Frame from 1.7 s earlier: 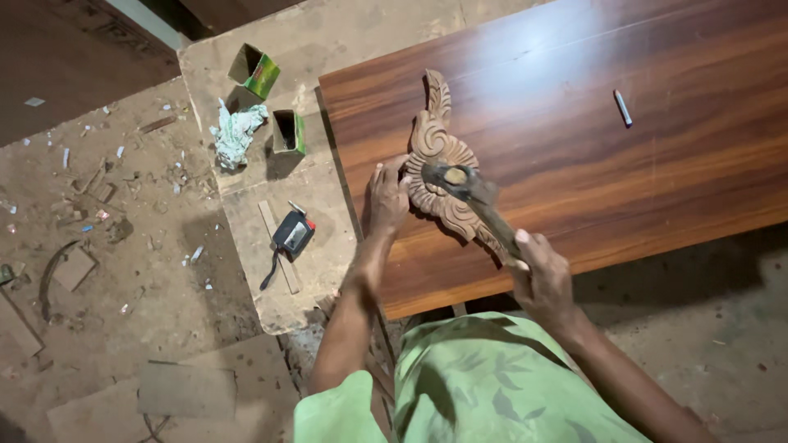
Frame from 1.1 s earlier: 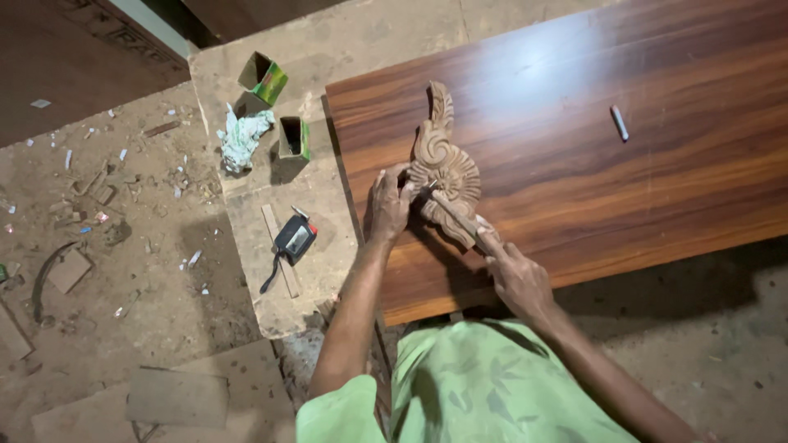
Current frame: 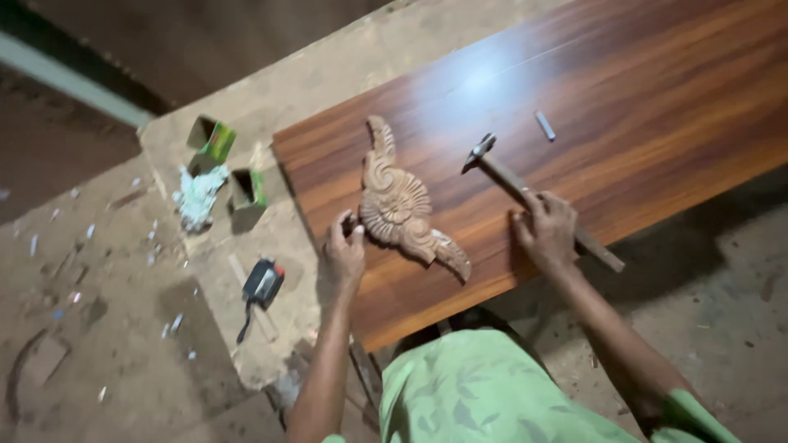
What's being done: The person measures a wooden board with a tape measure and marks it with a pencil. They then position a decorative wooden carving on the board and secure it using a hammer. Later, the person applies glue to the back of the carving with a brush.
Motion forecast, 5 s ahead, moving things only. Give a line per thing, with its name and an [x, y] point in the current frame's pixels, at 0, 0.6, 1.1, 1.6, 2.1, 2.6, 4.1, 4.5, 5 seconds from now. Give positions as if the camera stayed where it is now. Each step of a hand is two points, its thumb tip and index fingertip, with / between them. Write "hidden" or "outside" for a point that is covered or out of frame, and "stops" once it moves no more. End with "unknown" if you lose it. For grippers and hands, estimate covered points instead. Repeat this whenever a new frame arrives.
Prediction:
hammer with wooden handle: [536, 204] [526, 183] stops
decorative wooden carving: [396, 207] [398, 209] outside outside outside outside outside outside outside
left hand: [359, 227]/[348, 212] [380, 229]/[361, 220] [751, 270]/[781, 248] outside outside outside outside outside outside
right hand: [508, 221]/[514, 193] [446, 277]/[457, 235] outside outside outside outside outside outside outside

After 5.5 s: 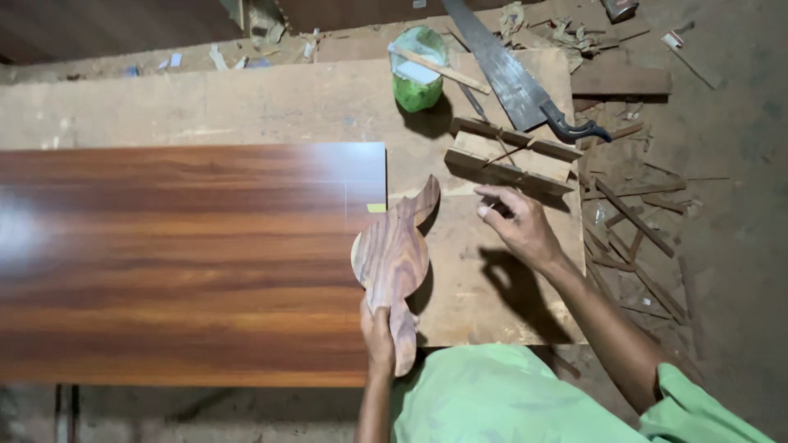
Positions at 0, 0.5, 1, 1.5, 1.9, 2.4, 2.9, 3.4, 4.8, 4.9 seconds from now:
decorative wooden carving: [392, 262] [388, 262] [381, 257] [351, 271] [352, 269] [350, 268] [357, 275] [361, 274] [357, 280] [356, 279]
wooden glue brush stick: [441, 70] [441, 70] [441, 61] [445, 38] [436, 54] [444, 60] [441, 168] [402, 220] [405, 197] [408, 190]
left hand: [382, 306]/[378, 286] [382, 306]/[370, 286] [390, 314]/[374, 300] [347, 304]/[336, 297] [348, 306]/[337, 297] [351, 312]/[327, 300] [362, 321]/[346, 308] [366, 318]/[351, 304] [361, 324]/[348, 310] [361, 325]/[348, 310]
right hand: [481, 210]/[479, 189] [484, 213]/[483, 193] [468, 96]/[469, 69] [476, 58]/[457, 35] [451, 53]/[447, 55] [468, 57]/[451, 52] [465, 172]/[456, 167] [431, 232]/[413, 219] [428, 204]/[415, 191] [429, 201]/[417, 189]

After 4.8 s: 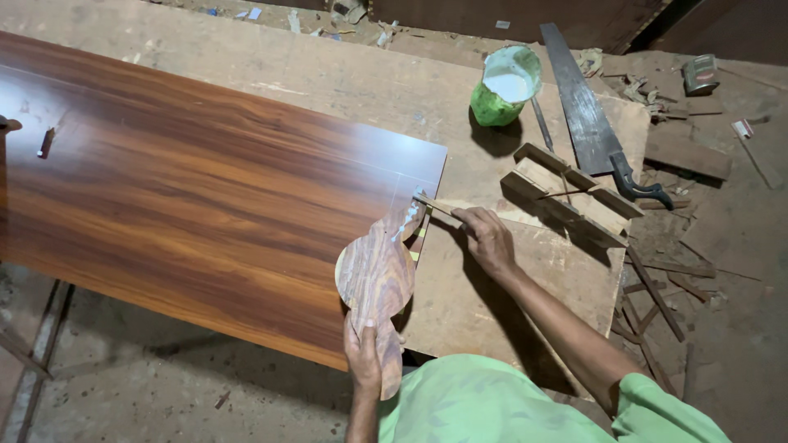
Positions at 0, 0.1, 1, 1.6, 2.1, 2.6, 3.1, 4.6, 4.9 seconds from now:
wooden glue brush stick: [447, 212] [452, 206] [455, 206] [435, 240] [437, 234] [455, 229] [441, 244] [435, 243] [431, 240]
right hand: [467, 225]/[458, 209] [468, 223]/[460, 207] [468, 221]/[464, 206] [457, 253]/[448, 240] [458, 248]/[449, 234] [476, 242]/[467, 225] [469, 254]/[454, 239] [458, 259]/[441, 244] [458, 255]/[441, 242]

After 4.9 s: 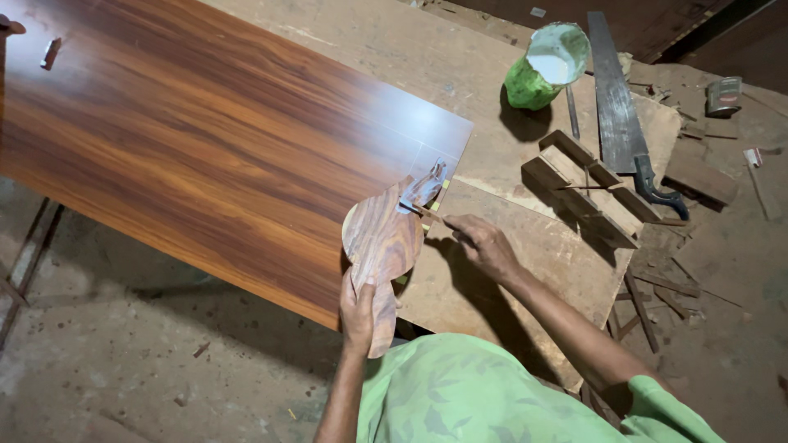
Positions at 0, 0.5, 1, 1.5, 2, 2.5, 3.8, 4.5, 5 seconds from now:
decorative wooden carving: [383, 242] [381, 240] [375, 235] [375, 232] [373, 230] [376, 228] [384, 222] stops
wooden glue brush stick: [437, 218] [436, 207] [439, 224] [456, 222] [580, 64] [593, 42] [434, 203] [413, 258] [450, 244]
left hand: [370, 280]/[364, 262] [365, 278]/[361, 259] [358, 272]/[357, 253] [356, 269]/[357, 252] [340, 266]/[356, 254] [334, 267]/[360, 253] [345, 256]/[356, 237] stops
right hand: [461, 237]/[447, 221] [466, 227]/[445, 210] [476, 240]/[453, 222] [487, 230]/[472, 213] [611, 71]/[595, 62] [611, 56]/[598, 51] [464, 221]/[443, 204] [443, 276]/[427, 258] [472, 253]/[460, 238]

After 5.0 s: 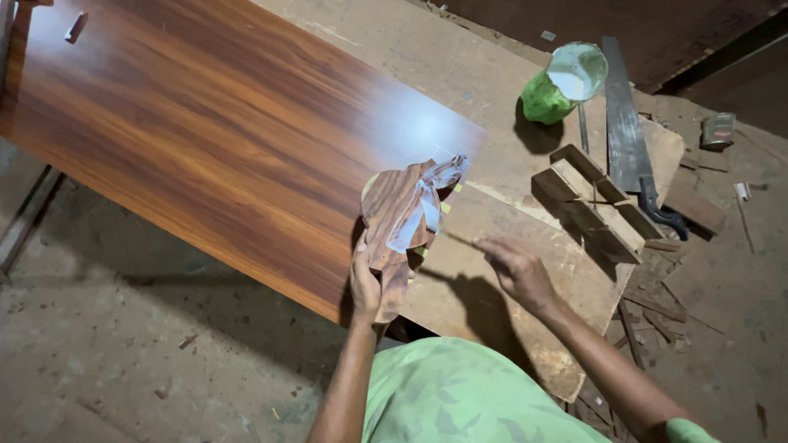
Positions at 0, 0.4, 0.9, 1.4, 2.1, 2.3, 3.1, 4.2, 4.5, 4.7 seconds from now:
wooden glue brush stick: [465, 242] [451, 255] [457, 255] [441, 251] [436, 255] [434, 257] [493, 209] [588, 105] [494, 212] [443, 271]
left hand: [360, 246]/[373, 226] [360, 247]/[378, 228] [358, 244]/[371, 227] [364, 242]/[378, 221] [367, 241]/[382, 218] [368, 241]/[387, 217] [382, 249]/[381, 222] [398, 253]/[383, 226] [400, 250]/[390, 215] [365, 236]/[385, 211]
right hand: [487, 253]/[476, 237] [476, 263]/[462, 248] [487, 265]/[474, 248] [464, 267]/[451, 247] [459, 275]/[446, 255] [455, 284]/[443, 264] [517, 240]/[509, 220] [604, 121]/[593, 109] [527, 234]/[517, 213] [476, 284]/[463, 268]

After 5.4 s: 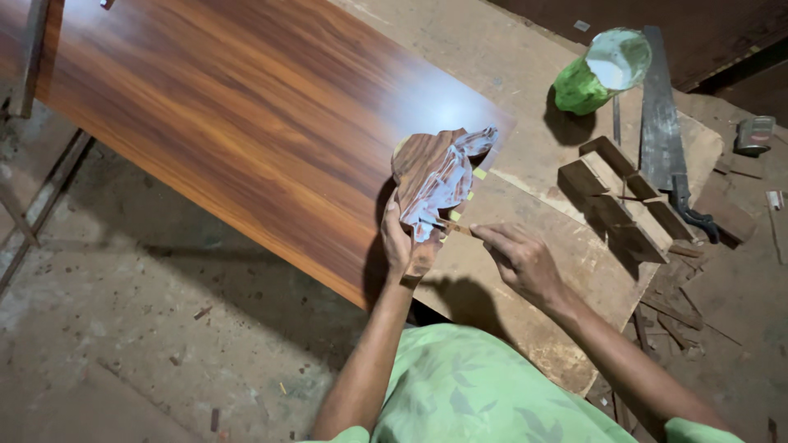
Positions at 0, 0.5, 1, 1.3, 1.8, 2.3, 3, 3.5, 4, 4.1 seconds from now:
decorative wooden carving: [431, 181] [432, 181] [431, 181] [431, 180] [432, 181] [385, 177] [374, 171] [412, 196] [414, 205] [412, 205]
wooden glue brush stick: [462, 229] [464, 251] [466, 234] [477, 252] [470, 278] [441, 235] [410, 275] [472, 263] [456, 296] [453, 298]
left hand: [398, 203]/[414, 183] [391, 204]/[411, 180] [388, 201]/[412, 178] [421, 213]/[401, 188] [389, 204]/[410, 183] [355, 218]/[363, 195] [338, 206]/[357, 188] [389, 242]/[399, 236] [424, 131]/[424, 119] [422, 131]/[424, 123]
right hand: [489, 248]/[475, 229] [493, 278]/[480, 256] [490, 261]/[480, 239] [502, 271]/[489, 251] [504, 297]/[492, 278] [471, 260]/[461, 242] [451, 280]/[434, 264] [480, 294]/[484, 274] [445, 306]/[450, 300] [445, 305]/[442, 301]

